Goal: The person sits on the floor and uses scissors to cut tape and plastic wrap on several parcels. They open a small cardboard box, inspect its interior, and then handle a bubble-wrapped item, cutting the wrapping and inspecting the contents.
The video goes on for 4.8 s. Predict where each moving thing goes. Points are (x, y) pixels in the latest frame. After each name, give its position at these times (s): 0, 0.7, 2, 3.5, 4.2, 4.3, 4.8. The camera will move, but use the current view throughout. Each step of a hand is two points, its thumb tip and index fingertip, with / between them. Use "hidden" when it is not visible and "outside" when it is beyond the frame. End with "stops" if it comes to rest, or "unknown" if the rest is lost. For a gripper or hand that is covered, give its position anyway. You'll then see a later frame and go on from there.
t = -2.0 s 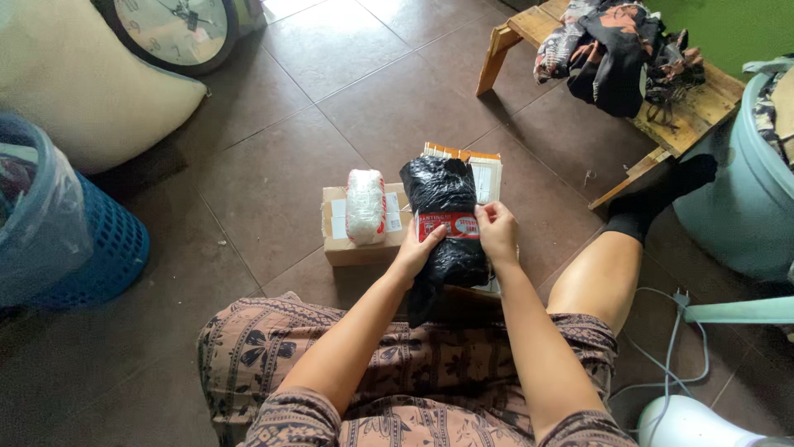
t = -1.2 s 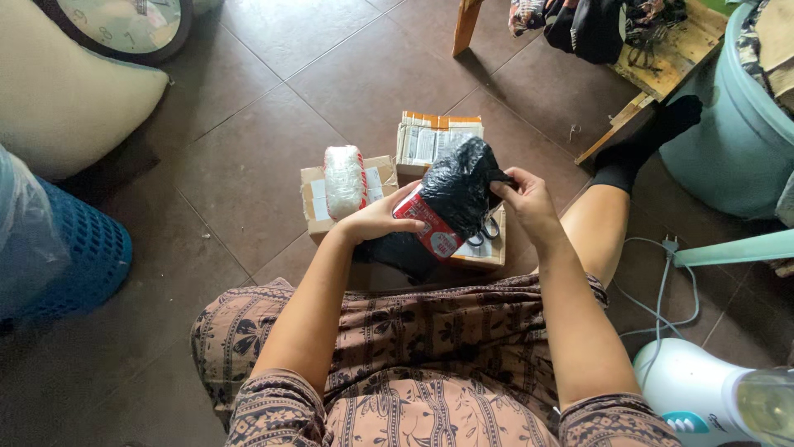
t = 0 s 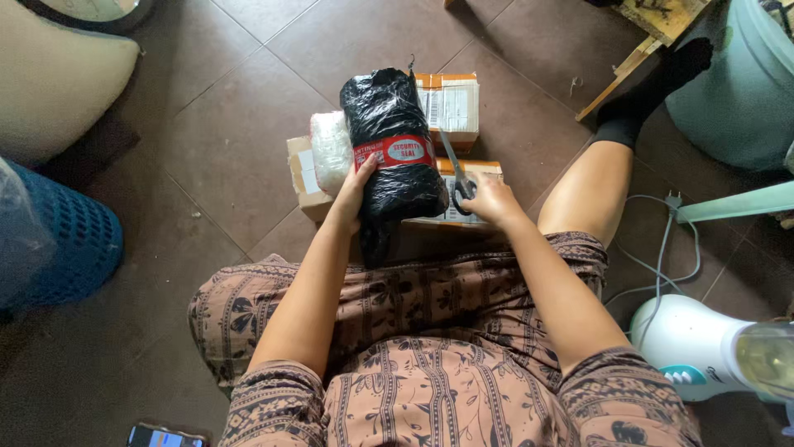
black plastic-wrapped parcel with red tape: (391, 149) (396, 156) (394, 155) (419, 145) (440, 147) (447, 131) (427, 123)
black-handled scissors: (459, 178) (445, 207) (449, 176) (462, 173) (503, 183) (512, 183) (489, 189)
left hand: (372, 155)/(377, 149) (389, 164)/(387, 154) (389, 164)/(384, 153) (409, 156)/(402, 138) (444, 197)/(427, 115) (450, 188)/(440, 106) (425, 177)/(433, 115)
right hand: (466, 203)/(471, 176) (436, 219)/(436, 220) (442, 186)/(443, 192) (453, 188)/(456, 190) (488, 192)/(481, 201) (496, 191)/(487, 196) (476, 192)/(467, 204)

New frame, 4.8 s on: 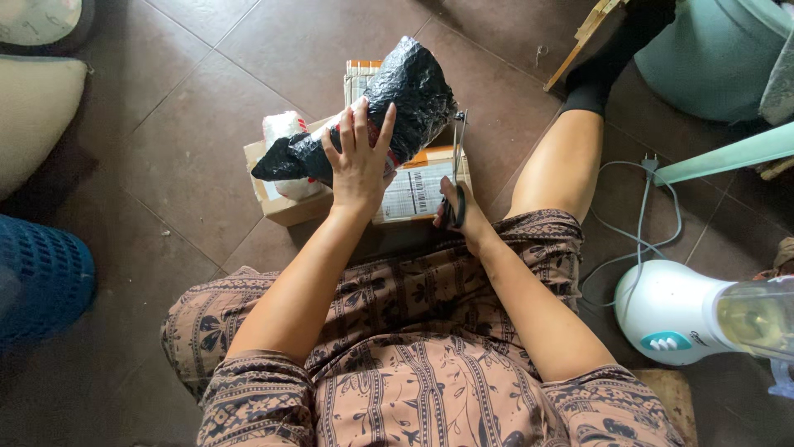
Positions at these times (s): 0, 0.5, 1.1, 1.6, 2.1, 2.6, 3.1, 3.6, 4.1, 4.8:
black plastic-wrapped parcel with red tape: (387, 114) (388, 120) (382, 112) (381, 132) (383, 141) (374, 161) (410, 104) (511, 80) (504, 101) (511, 105)
black-handled scissors: (455, 178) (455, 176) (441, 185) (450, 198) (450, 198) (450, 198) (450, 198) (450, 198) (450, 198) (437, 178)
left hand: (394, 170)/(391, 106) (399, 179)/(398, 116) (397, 158)/(321, 85) (365, 147)/(341, 116) (367, 164)/(340, 136) (355, 177)/(349, 157) (396, 127)/(376, 98) (459, 120)/(477, 132) (441, 168)/(432, 140) (393, 209)/(370, 212)
right hand: (446, 180)/(440, 193) (439, 175)/(439, 184) (450, 200)/(452, 184) (438, 151)/(440, 132) (399, 167)/(409, 132) (381, 170)/(399, 128) (444, 162)/(465, 108) (532, 140)/(546, 97) (523, 130)/(527, 110) (451, 202)/(454, 183)

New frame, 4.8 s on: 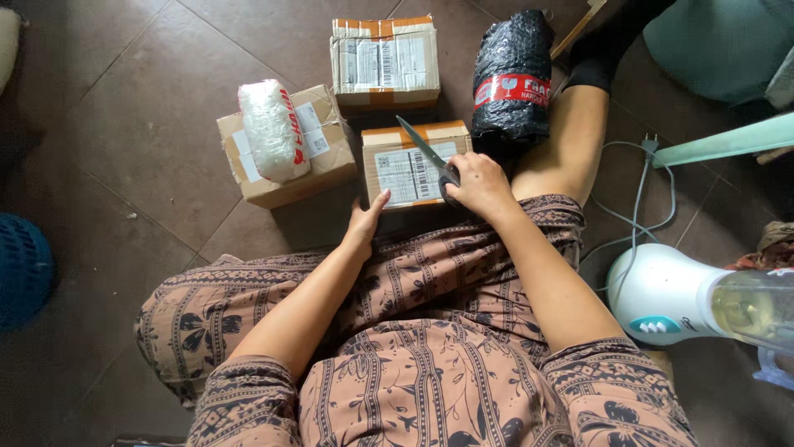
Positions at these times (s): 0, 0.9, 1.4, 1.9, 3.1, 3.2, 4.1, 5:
black-handled scissors: (439, 163) (471, 192) (464, 189) (476, 159) (415, 162) (415, 169) (396, 205) (422, 209)
small cardboard box with orange tape: (416, 168) (417, 183) (410, 184) (411, 155) (378, 140) (377, 140) (380, 142) (379, 151)
left hand: (387, 192)/(363, 193) (392, 163)/(351, 134) (407, 159)/(387, 116) (416, 151)/(384, 104) (397, 161)/(377, 131) (399, 156)/(378, 124) (387, 149)/(372, 122) (385, 221)/(406, 151)
right hand: (447, 185)/(451, 166) (471, 191)/(460, 178) (471, 194)/(457, 180) (485, 177)/(473, 155) (420, 183)/(425, 170) (424, 184)/(423, 179) (394, 207)/(402, 210) (434, 213)/(435, 225)

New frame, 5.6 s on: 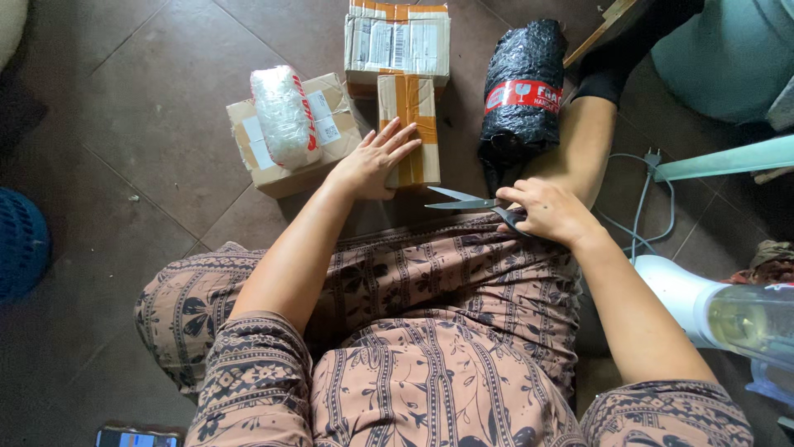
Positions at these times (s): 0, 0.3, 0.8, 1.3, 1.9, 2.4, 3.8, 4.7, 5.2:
black-handled scissors: (486, 202) (479, 193) (448, 168) (445, 156) (446, 156) (461, 141) (454, 75) (462, 100) (422, 167)
small cardboard box with orange tape: (408, 132) (409, 131) (404, 129) (412, 130) (403, 124) (375, 68) (380, 93) (404, 105) (391, 140)
left hand: (389, 196)/(420, 138) (398, 194)/(421, 136) (415, 192)/(416, 137) (447, 182)/(418, 127) (431, 177)/(408, 120) (396, 136)/(376, 63) (372, 160)/(378, 95) (419, 162)/(402, 105) (397, 163)/(392, 135)
right hand: (507, 225)/(500, 196) (486, 223)/(487, 191) (437, 183)/(448, 179) (435, 156)/(438, 161) (436, 165)/(438, 164) (452, 153)/(449, 151) (454, 107)/(470, 80) (441, 125)/(464, 109) (424, 170)/(416, 188)

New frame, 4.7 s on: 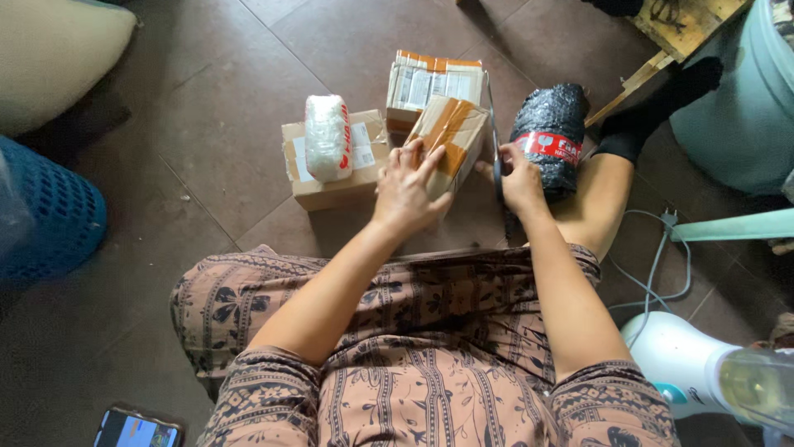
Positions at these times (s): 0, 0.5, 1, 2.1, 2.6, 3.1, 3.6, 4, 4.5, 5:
black-handled scissors: (495, 147) (451, 204) (431, 218) (429, 214) (475, 182) (459, 186) (460, 166) (460, 166) hidden hidden
small cardboard box with orange tape: (442, 147) (423, 176) stops
left hand: (449, 199)/(439, 146) (427, 198)/(425, 171) (426, 219)/(418, 169) (431, 216)/(417, 172) (434, 208)/(417, 170) (434, 204)/(416, 166) (425, 199)/(418, 171) (431, 207)/(418, 169) (429, 210)/(417, 172) (420, 193)/(410, 161)
right hand: (473, 167)/(496, 155) (453, 206)/(443, 223) (428, 217)/(421, 235) (430, 212)/(423, 229) (464, 197)/(485, 188) (463, 177)/(475, 170) (428, 188)/(455, 161) (430, 188)/(454, 163) (430, 190)/(453, 163) (441, 180)/(450, 169)

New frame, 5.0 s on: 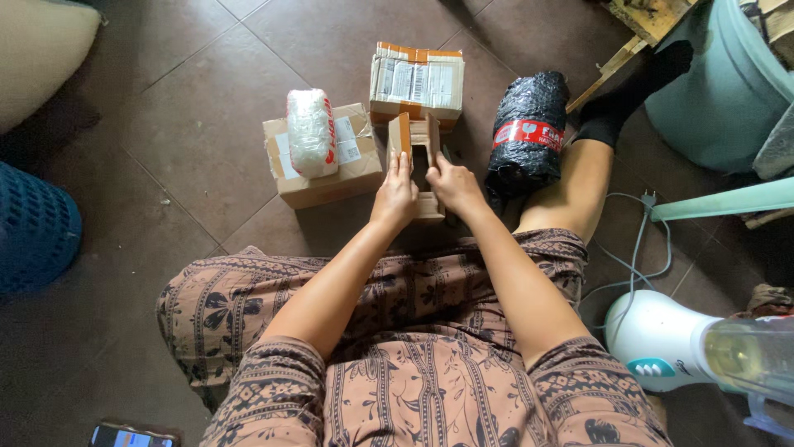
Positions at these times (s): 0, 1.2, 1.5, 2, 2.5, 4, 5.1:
left hand: (412, 182)/(401, 149) (401, 181)/(362, 152) (397, 180)/(360, 147) (404, 192)/(362, 151) (401, 196)/(363, 155) (414, 191)/(395, 136) (395, 183)/(383, 141)
right hand: (433, 168)/(441, 156) (432, 181)/(443, 163) (425, 212)/(435, 212) (416, 224)/(423, 217) (411, 171)/(405, 158) (442, 159)/(441, 158) (457, 166)/(462, 143)

